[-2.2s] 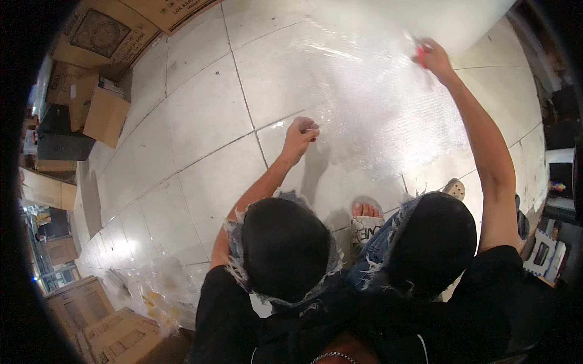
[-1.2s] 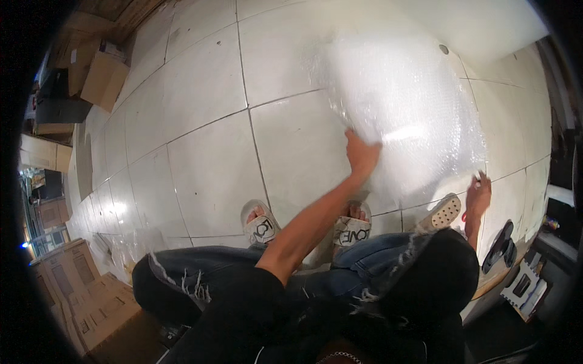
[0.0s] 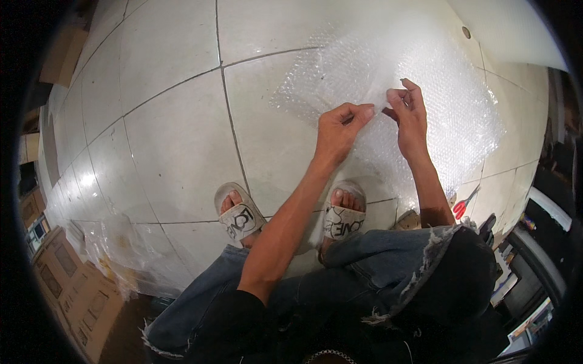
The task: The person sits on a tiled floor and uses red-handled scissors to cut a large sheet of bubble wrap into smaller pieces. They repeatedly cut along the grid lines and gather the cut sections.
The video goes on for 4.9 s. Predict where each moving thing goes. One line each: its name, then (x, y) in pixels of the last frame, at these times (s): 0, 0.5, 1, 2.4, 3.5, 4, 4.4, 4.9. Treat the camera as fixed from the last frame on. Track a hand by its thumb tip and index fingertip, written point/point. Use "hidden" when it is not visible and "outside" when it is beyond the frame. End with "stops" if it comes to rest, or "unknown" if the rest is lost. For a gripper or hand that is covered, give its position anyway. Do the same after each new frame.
left hand: (370, 112)/(371, 111) (339, 99)/(327, 88) (358, 103)/(350, 97) (356, 102)/(344, 87) (346, 98)/(339, 94) (345, 103)/(332, 92) (326, 99)/(323, 86) (328, 88)/(324, 80)
right hand: (388, 94)/(398, 82) (411, 102)/(414, 87) (404, 108)/(411, 91) (419, 107)/(431, 91) (422, 105)/(427, 89) (414, 109)/(426, 96) stops

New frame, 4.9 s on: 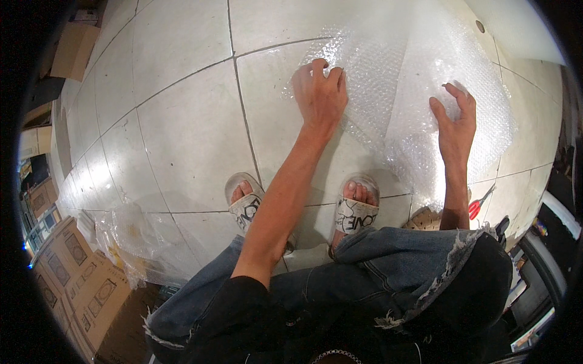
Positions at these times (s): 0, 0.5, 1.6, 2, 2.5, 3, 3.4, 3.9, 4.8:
left hand: (343, 78)/(339, 70) (423, 117)/(418, 111) (372, 96)/(355, 74) (336, 83)/(324, 67) (349, 72)/(341, 69) (339, 92)/(324, 80) (410, 117)/(408, 100) (328, 95)/(302, 77) (418, 121)/(406, 87)
right hand: (434, 101)/(443, 86) (431, 99)/(440, 90) (434, 102)/(447, 87) (443, 103)/(454, 89) (440, 100)/(451, 83) (442, 98)/(452, 90) (438, 96)/(450, 85) (455, 93)/(458, 88) (439, 101)/(443, 86)

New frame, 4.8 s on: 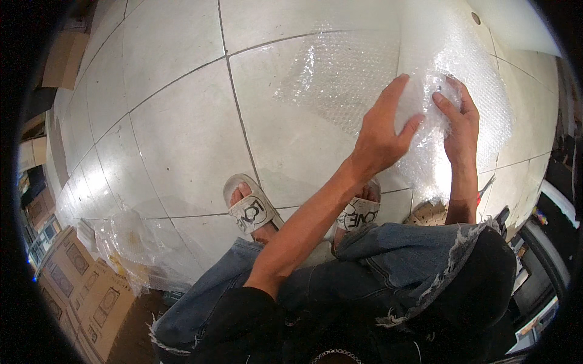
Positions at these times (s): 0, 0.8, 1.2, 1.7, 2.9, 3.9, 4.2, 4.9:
left hand: (417, 116)/(405, 81) (332, 90)/(298, 75) (347, 79)/(365, 78) (356, 73)/(352, 69) (310, 74)/(320, 65) (387, 87)/(392, 78) (321, 86)/(304, 81) (421, 93)/(430, 92)
right hand: (438, 95)/(441, 79) (467, 98)/(468, 82) (444, 94)/(455, 80) (450, 103)/(460, 82) (451, 97)/(460, 80) (446, 94)/(445, 84) (456, 97)/(463, 83) (444, 102)/(467, 78)

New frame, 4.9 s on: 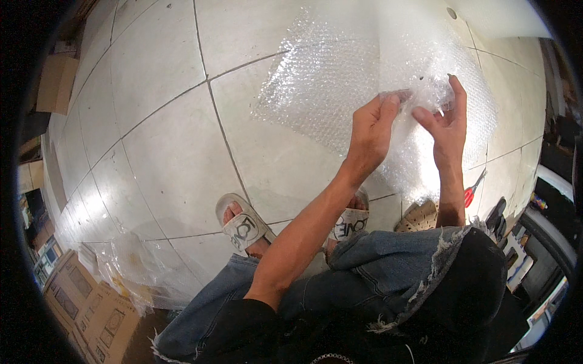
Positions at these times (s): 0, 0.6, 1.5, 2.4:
left hand: (395, 99)/(406, 96) (376, 94)/(363, 82) (377, 88)/(376, 81) (437, 119)/(426, 88)
right hand: (420, 104)/(443, 77) (419, 105)/(421, 94) (468, 103)/(460, 95) (476, 111)/(461, 97)

